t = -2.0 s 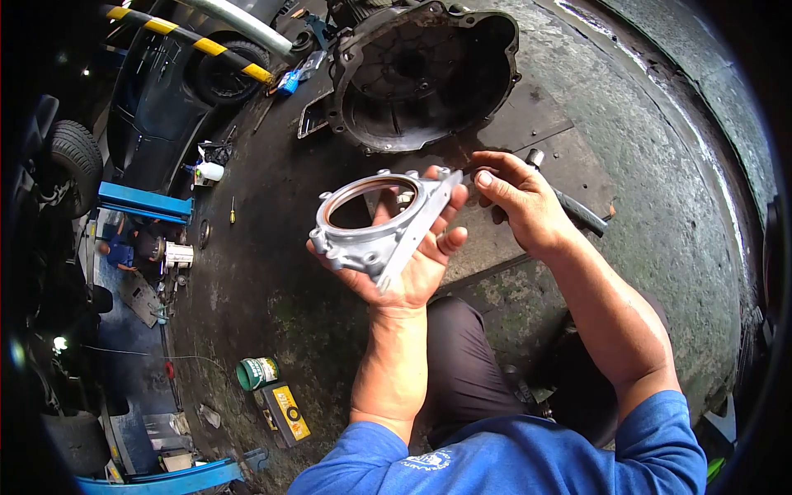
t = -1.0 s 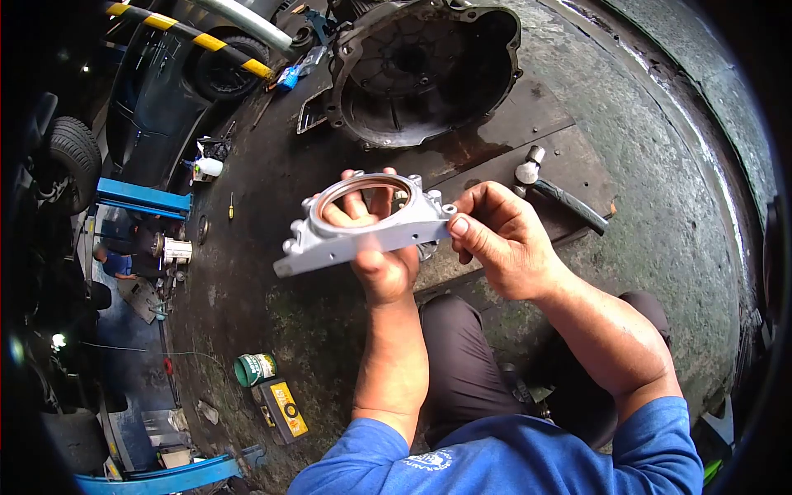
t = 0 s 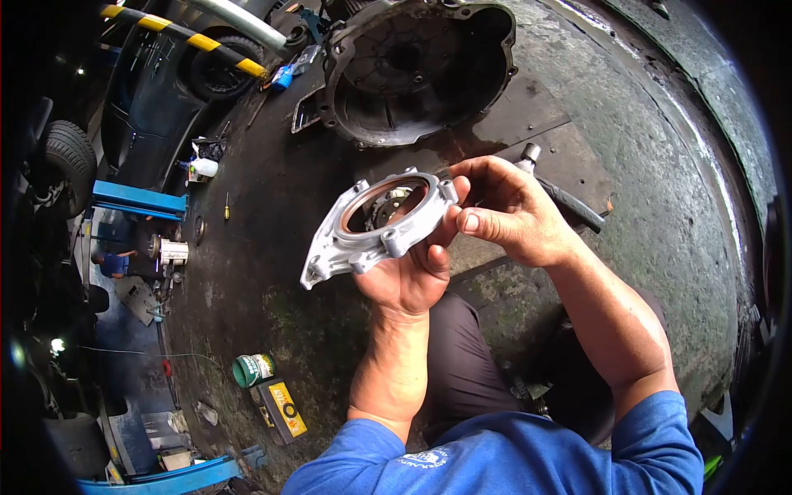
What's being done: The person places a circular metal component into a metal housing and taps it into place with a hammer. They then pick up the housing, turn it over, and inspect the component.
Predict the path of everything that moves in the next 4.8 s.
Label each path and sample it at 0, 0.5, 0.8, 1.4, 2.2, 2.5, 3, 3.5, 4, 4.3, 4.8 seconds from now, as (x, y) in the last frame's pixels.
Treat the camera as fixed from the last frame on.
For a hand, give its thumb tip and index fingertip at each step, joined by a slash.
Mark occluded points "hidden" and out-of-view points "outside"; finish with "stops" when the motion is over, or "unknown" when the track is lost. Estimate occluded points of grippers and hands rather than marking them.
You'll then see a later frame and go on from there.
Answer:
silver metal seal housing: (379, 223) (377, 220) (365, 231) (402, 232) (493, 230) (485, 231) (496, 230) stops
round metal disc with holes: (395, 207) (395, 207) (395, 207) (395, 207) (395, 207) (395, 207) (395, 207) (395, 212) (489, 230) stops
ball-peen hammer with black handle: (558, 196) (558, 196) (558, 196) (558, 196) (545, 194) (545, 192) (545, 184) (557, 181) stops
left hand: (343, 211)/(430, 175) (301, 249)/(386, 165) (350, 282)/(320, 188) (456, 233)/(333, 203) (489, 265)/(485, 200) (482, 269)/(462, 236) (462, 241)/(425, 213) (404, 236)/(379, 202) (497, 263)/(482, 224) (486, 254)/(483, 234) (482, 254)/(480, 235)
right hand: (457, 224)/(448, 175) (473, 178)/(466, 160) (474, 177)/(466, 163) (478, 178)/(470, 161) (549, 213)/(557, 189) (557, 210)/(558, 185) (560, 197)/(561, 182) (567, 194)/(568, 177) stops

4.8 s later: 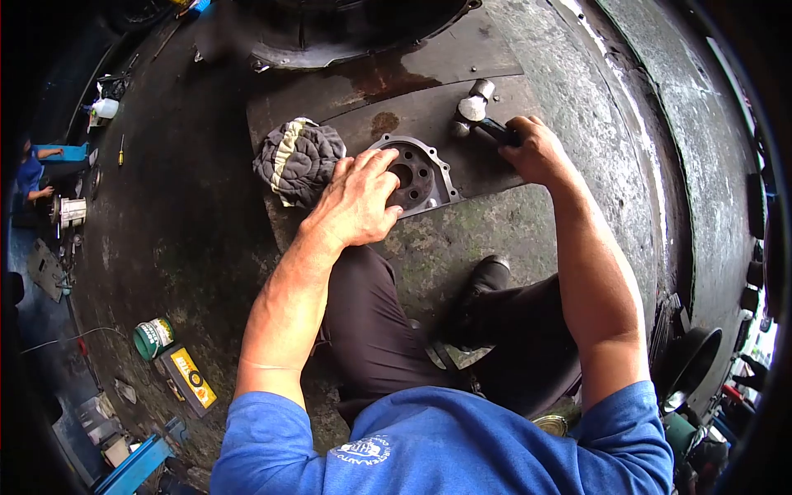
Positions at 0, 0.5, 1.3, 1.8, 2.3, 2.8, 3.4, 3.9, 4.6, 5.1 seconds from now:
ball-peen hammer with black handle: (497, 131) (498, 131) (452, 144) (412, 158) (404, 137) (414, 152) (383, 163) (390, 162) (400, 167) (404, 188)
left hand: (395, 207)/(394, 183) (394, 206)/(393, 182) (402, 221)/(379, 177) (398, 217)/(376, 177) (400, 217)/(378, 176) (400, 218)/(379, 176) (394, 225)/(379, 195) (394, 225)/(379, 197) (391, 235)/(386, 204) (384, 249)/(395, 207)
right hand: (505, 150)/(509, 129) (505, 149)/(509, 130) (465, 189)/(450, 124) (436, 198)/(398, 142) (432, 184)/(393, 120) (437, 194)/(397, 136) (422, 209)/(372, 153) (422, 206)/(379, 156) (431, 203)/(390, 156) (437, 226)/(392, 184)

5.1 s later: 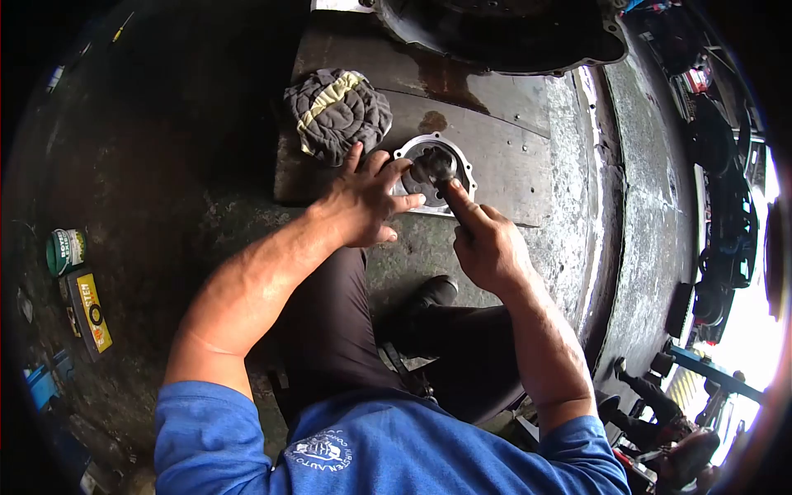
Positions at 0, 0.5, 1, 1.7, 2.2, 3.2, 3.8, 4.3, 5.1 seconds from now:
ball-peen hammer with black handle: (447, 188) (442, 199) (453, 197) (473, 190) (494, 197) (496, 204) (499, 207) (482, 218) (464, 222)
left hand: (389, 236)/(420, 200) (386, 167)/(392, 148) (404, 164)/(391, 159) (410, 164)/(390, 157) (421, 195)/(432, 141) (424, 193)/(431, 141) (422, 193)/(431, 141) (406, 186)/(430, 146) (407, 186)/(432, 146)
right hand: (466, 233)/(450, 181) (457, 243)/(444, 187) (466, 249)/(456, 188) (478, 235)/(484, 174) (491, 236)/(503, 183) (496, 245)/(506, 192) (497, 247)/(508, 196) (479, 261)/(490, 207) (470, 261)/(474, 212)

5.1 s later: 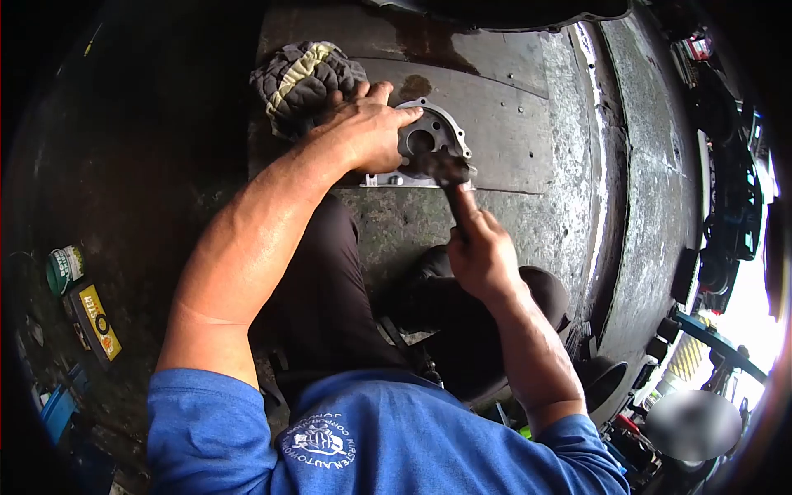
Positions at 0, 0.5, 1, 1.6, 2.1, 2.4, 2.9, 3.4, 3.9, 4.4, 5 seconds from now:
round metal disc with holes: (422, 142) (426, 143) (430, 144) (430, 144) (437, 141) (437, 140) (437, 140) (432, 147) (412, 156) (407, 155) (418, 146)
ball-peen hammer with black handle: (455, 196) (498, 191) (477, 183) (472, 187) (490, 181) (486, 180) (484, 164) (467, 164) (440, 161) (448, 150) (443, 132)
left hand: (390, 160)/(415, 114) (387, 159)/(413, 113) (388, 156)/(417, 111) (388, 158)/(414, 112) (404, 166)/(416, 109) (406, 167)/(416, 110) (406, 167)/(418, 110) (402, 170)/(416, 110) (390, 190)/(398, 172) (392, 191)/(393, 183) (398, 187)/(392, 147)
right hand: (464, 237)/(466, 184) (486, 243)/(503, 186) (478, 236)/(487, 176) (475, 237)/(482, 182) (490, 225)/(505, 169) (484, 225)/(499, 167) (488, 205)/(495, 147) (480, 214)/(476, 150) (463, 212)/(445, 148) (461, 209)/(442, 142) (464, 183)/(448, 118)

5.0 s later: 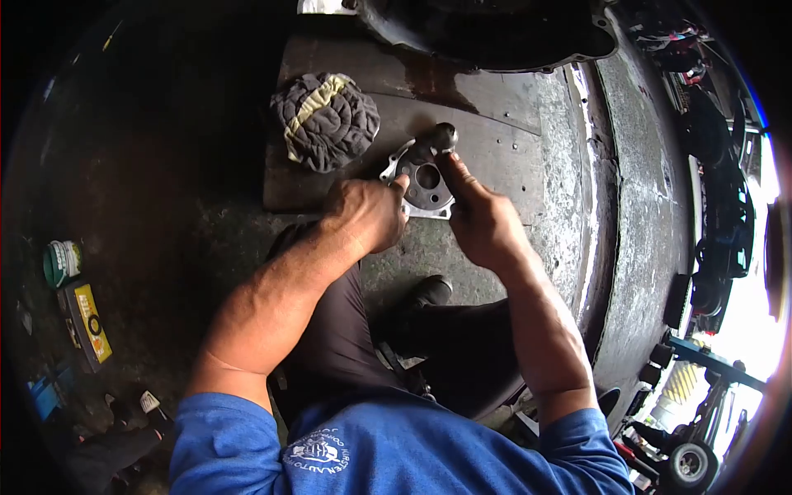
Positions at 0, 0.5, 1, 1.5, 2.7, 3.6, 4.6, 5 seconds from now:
silver metal seal housing: (422, 182) (422, 182) (446, 178) (473, 171) (362, 164) (327, 80) (326, 91) (324, 91)
round metal disc with holes: (427, 177) (435, 177) (397, 177) (397, 177) (397, 177) (397, 177) (393, 172) (398, 178)
ball-peen hammer with black handle: (445, 166) (464, 168) (503, 147) (523, 152) (447, 150) (499, 146) (512, 156) (512, 156)
left hand: (402, 215)/(398, 178) (403, 214)/(397, 179) (437, 211)/(431, 193) (443, 219)/(451, 185) (350, 166)/(322, 147) (329, 58)/(327, 65) (330, 138)/(314, 138) (314, 100)/(305, 119)
right hand: (462, 213)/(450, 154) (480, 213)/(476, 157) (509, 170)/(502, 134) (536, 156)/(531, 140) (464, 208)/(466, 156) (498, 174)/(512, 146) (396, 188)/(407, 165) (412, 188)/(421, 153)

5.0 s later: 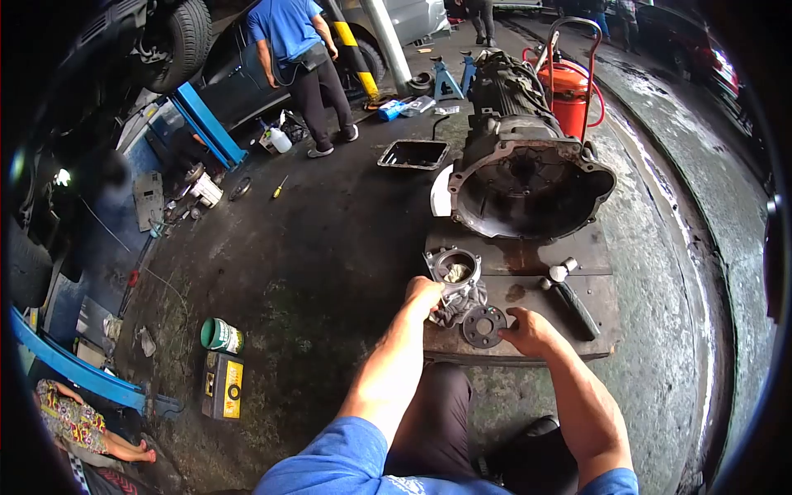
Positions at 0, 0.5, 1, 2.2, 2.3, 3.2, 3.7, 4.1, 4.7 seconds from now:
silver metal seal housing: (454, 273) (453, 275) (502, 301) (473, 305) (474, 304) (484, 293) (479, 295) (481, 286) (468, 291)
round metal disc with holes: (484, 327) (490, 326) (501, 331) stops
left hand: (445, 282)/(440, 294) (439, 291)/(437, 298) (467, 311)/(470, 316) (424, 299)/(434, 259) (424, 299)/(434, 260) (465, 301)/(455, 265) (507, 342)/(437, 260) (490, 319)/(430, 246) (407, 279)/(490, 258)
right hand: (501, 335)/(510, 313) (502, 332)/(512, 313) (523, 317)/(545, 247) (525, 292)/(501, 297) (525, 292)/(504, 299) (521, 288)/(513, 304) (517, 292)/(502, 311) (523, 289)/(504, 313) (534, 279)/(519, 290)

